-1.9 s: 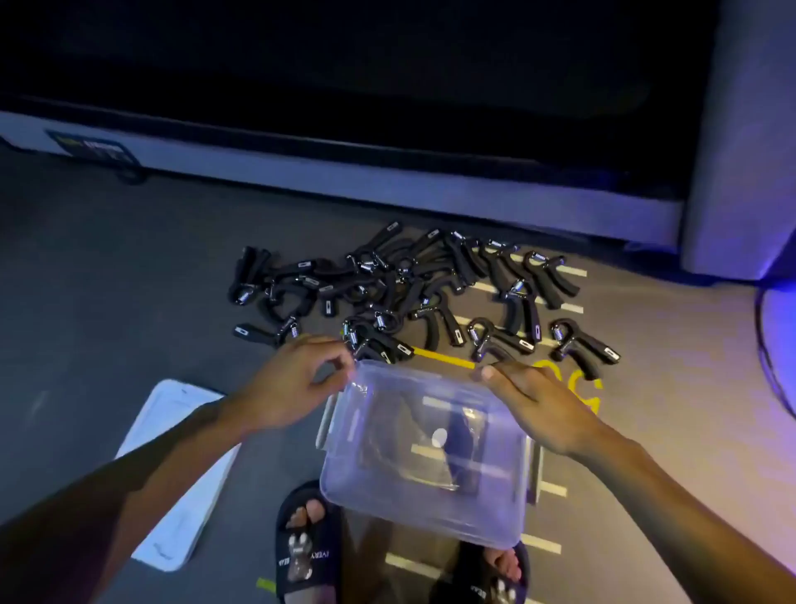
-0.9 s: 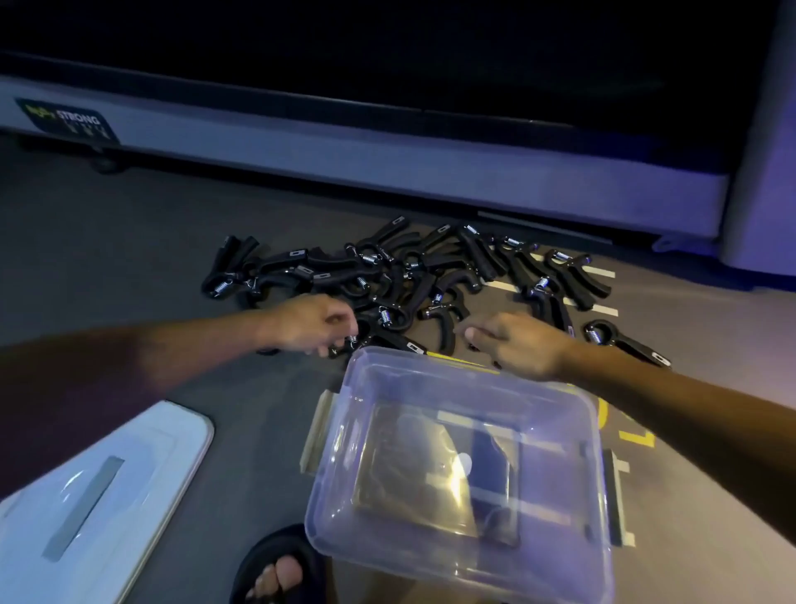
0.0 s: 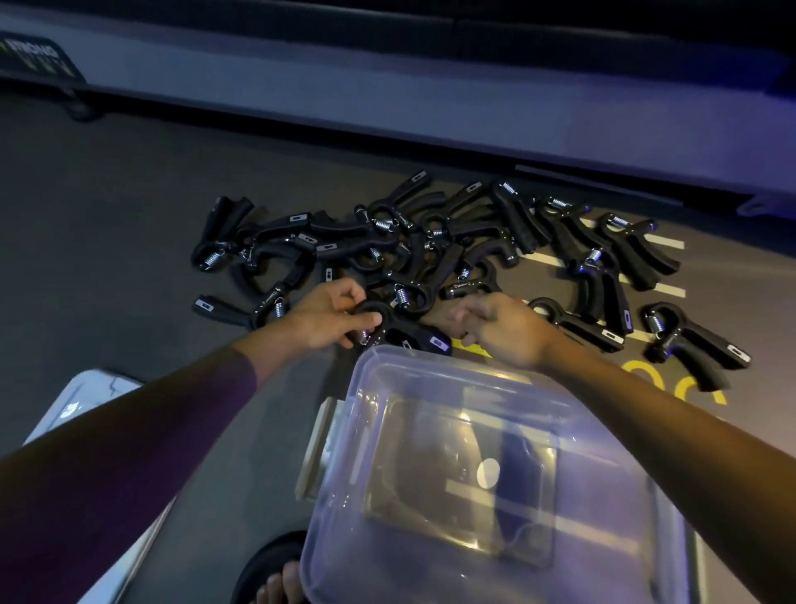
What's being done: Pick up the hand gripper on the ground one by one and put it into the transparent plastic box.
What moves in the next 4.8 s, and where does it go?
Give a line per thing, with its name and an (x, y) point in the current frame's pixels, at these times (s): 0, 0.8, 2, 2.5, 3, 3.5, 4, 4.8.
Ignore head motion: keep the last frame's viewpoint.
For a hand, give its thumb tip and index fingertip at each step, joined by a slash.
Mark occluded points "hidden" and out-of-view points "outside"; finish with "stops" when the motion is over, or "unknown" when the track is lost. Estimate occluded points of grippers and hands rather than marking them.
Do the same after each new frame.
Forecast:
black hand gripper: (398, 330) (480, 426) (408, 477) stops
black hand gripper: (572, 325) (572, 325) (572, 325) (572, 325) (572, 325) (558, 334) (563, 334) (491, 398)
left hand: (374, 323)/(361, 311) (433, 487)/(417, 462) (382, 355)/(387, 356) (381, 353)/(385, 358) (382, 355)/(388, 355) (415, 326)/(409, 345) (413, 327)/(414, 358) (478, 382)/(470, 353)
right hand: (458, 318)/(452, 330) (557, 378)/(528, 409) (449, 438)/(440, 418) (439, 454)/(446, 427) (436, 436)/(427, 416) (564, 324)/(566, 319) (581, 369)/(593, 346) (506, 350)/(516, 354)

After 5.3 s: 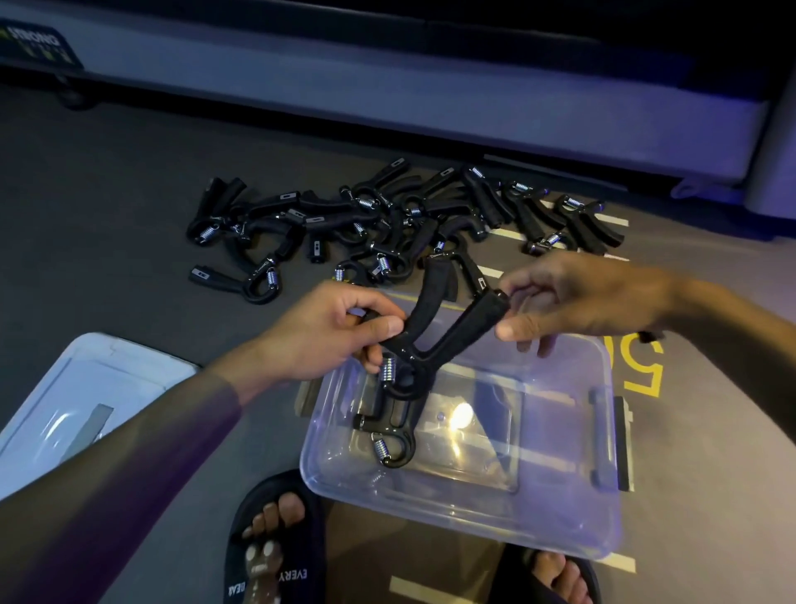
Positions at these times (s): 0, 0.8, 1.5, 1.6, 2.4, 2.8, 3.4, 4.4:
black hand gripper: (429, 334) (412, 418) (393, 417) stops
black hand gripper: (353, 274) (353, 274) (353, 274) (353, 274) (353, 274) (353, 274) (353, 283) (407, 221)
left hand: (394, 327)/(402, 328) (398, 304)/(406, 279) (391, 301)/(406, 293) (391, 301)/(406, 292) (391, 301)/(407, 291) (391, 301)/(407, 290) (335, 314)/(330, 292) (349, 198)/(342, 228)
right hand: (504, 333)/(504, 323) (455, 370)/(452, 379) (426, 376)/(423, 372) (425, 381)/(421, 371) (421, 380)/(417, 368) (421, 380)/(418, 366) (428, 257)/(426, 264) (444, 245)/(445, 198)

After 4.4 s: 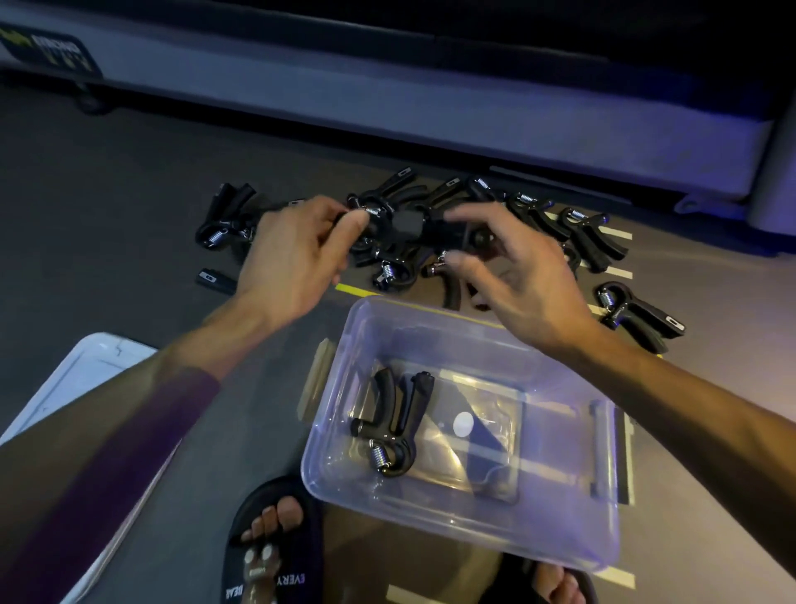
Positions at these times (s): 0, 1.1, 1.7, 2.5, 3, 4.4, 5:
black hand gripper: (413, 230) (401, 422) (393, 421) (393, 420) (393, 421) (381, 419) (381, 419)
black hand gripper: (450, 276) (450, 276) (450, 276) (450, 276) (450, 276) (453, 268) (469, 212)
left hand: (357, 207)/(350, 236) (398, 302)/(404, 305) (398, 302)/(404, 307) (397, 302)/(403, 306) (397, 302)/(402, 307) (386, 297)/(395, 300) (388, 298)/(395, 298)
right hand: (449, 255)/(451, 209) (437, 380)/(429, 382) (418, 386)/(421, 367) (400, 415)/(422, 387) (396, 421)/(418, 416) (471, 306)/(463, 283) (508, 180)/(519, 159)

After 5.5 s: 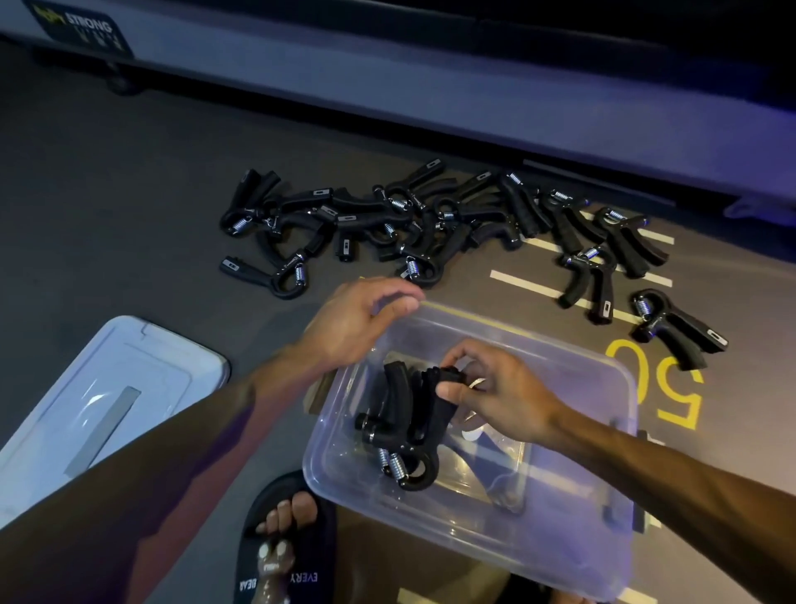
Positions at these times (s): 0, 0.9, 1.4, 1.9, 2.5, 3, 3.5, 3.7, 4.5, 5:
black hand gripper: (414, 427) (400, 421) (401, 420) (400, 421) (399, 422) (399, 424) (397, 423) (391, 421) stops
black hand gripper: (430, 252) (430, 252) (430, 252) (430, 252) (430, 252) (430, 252) (430, 252) (430, 252) (427, 251) (453, 226)
left hand: (415, 297)/(424, 296) (413, 297)/(422, 296) (413, 297)/(422, 296) (413, 298)/(422, 296) (413, 298)/(422, 296) (413, 298)/(422, 297) (414, 298)/(423, 298) (413, 299)/(421, 298) (402, 296)/(409, 295) (397, 294)/(403, 290)
right hand: (443, 388)/(449, 373) (436, 381)/(436, 371) (419, 394)/(433, 376) (413, 400)/(408, 395) (407, 401)/(405, 392) (410, 407)/(411, 397) (413, 405)/(427, 398) (427, 352)/(438, 352) (423, 274)/(432, 285) (468, 267)/(484, 270)

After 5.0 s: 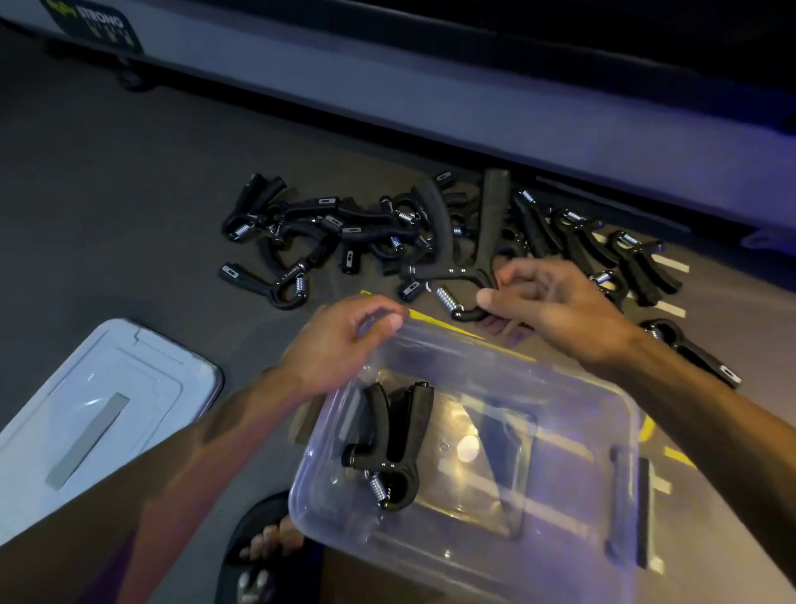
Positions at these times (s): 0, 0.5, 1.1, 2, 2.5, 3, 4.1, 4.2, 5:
black hand gripper: (463, 253) (418, 451) (402, 451) (395, 450) (399, 457) (391, 444) stops
left hand: (399, 318)/(406, 313) (380, 323)/(404, 309) stops
right hand: (476, 297)/(493, 301) (445, 502)/(466, 496) (422, 505)/(437, 499) (395, 445)/(419, 421) (399, 428)/(430, 449) (408, 426)/(423, 464) (400, 429)/(424, 458) (401, 426)/(426, 460) (387, 437)/(402, 426)

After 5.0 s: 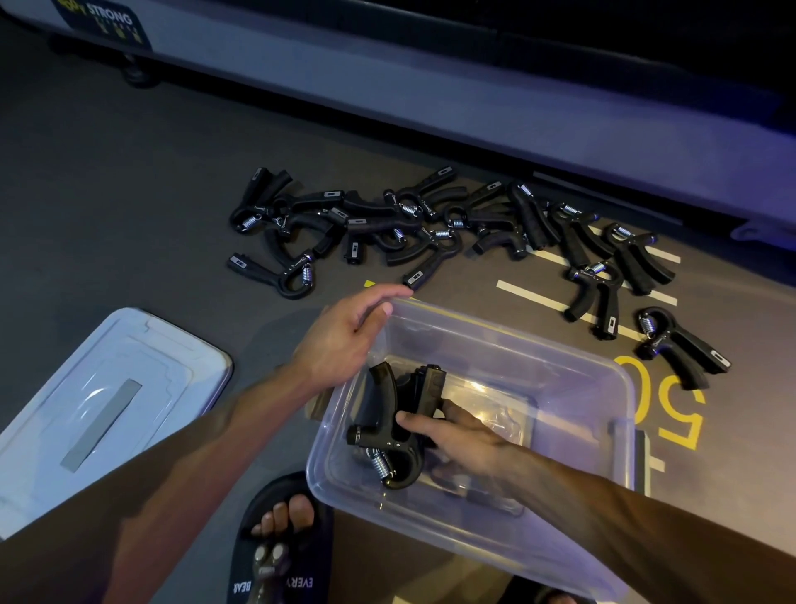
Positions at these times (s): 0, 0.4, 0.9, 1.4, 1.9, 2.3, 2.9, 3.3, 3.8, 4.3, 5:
black hand gripper: (427, 253) (427, 253) (427, 253) (425, 251) (445, 245) (449, 288) (466, 384) (424, 430) (402, 428) stops
left hand: (388, 303)/(409, 291) (386, 303)/(408, 292) (395, 300)/(412, 297) (401, 291)/(412, 304) (398, 275)/(404, 274) (427, 251)/(429, 268) (419, 387)/(444, 355) (393, 290)/(406, 282) (400, 301)/(416, 292) stops
right hand: (397, 413)/(409, 406) (389, 413)/(399, 411) (466, 302)/(475, 335) (425, 278)/(414, 259) (445, 258)/(443, 263) (453, 335)/(447, 319) (509, 340)/(492, 357) (468, 384)/(456, 376) (442, 385)/(432, 367) (432, 390)/(427, 364) (430, 390)/(426, 363)

